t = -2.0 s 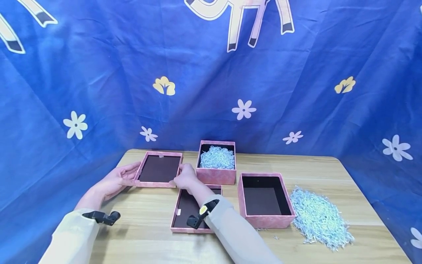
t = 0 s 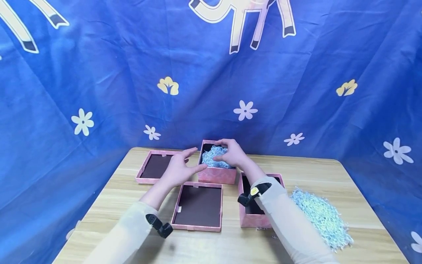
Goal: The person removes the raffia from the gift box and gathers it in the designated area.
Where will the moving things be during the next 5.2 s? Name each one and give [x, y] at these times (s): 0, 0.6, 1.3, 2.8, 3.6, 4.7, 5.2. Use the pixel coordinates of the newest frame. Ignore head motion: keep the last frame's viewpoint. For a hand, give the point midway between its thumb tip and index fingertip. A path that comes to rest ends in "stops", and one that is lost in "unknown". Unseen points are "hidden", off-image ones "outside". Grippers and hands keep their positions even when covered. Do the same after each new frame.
bunch of light blue shredded raffia: [216, 158] [212, 156] [210, 159] [218, 150] [236, 141] [260, 147] [263, 154]
right hand: [202, 151] [198, 157] [201, 163] [208, 143] [226, 131] [250, 140] [253, 149]

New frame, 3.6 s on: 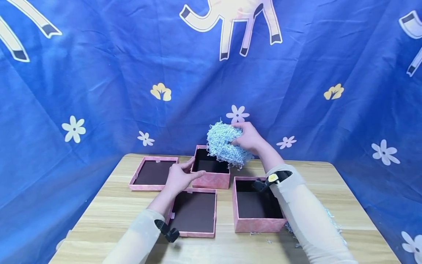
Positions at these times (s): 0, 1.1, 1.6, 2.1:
bunch of light blue shredded raffia: [227, 144] [251, 151] [254, 158] hidden
right hand: [219, 135] [243, 144] [246, 152] unknown

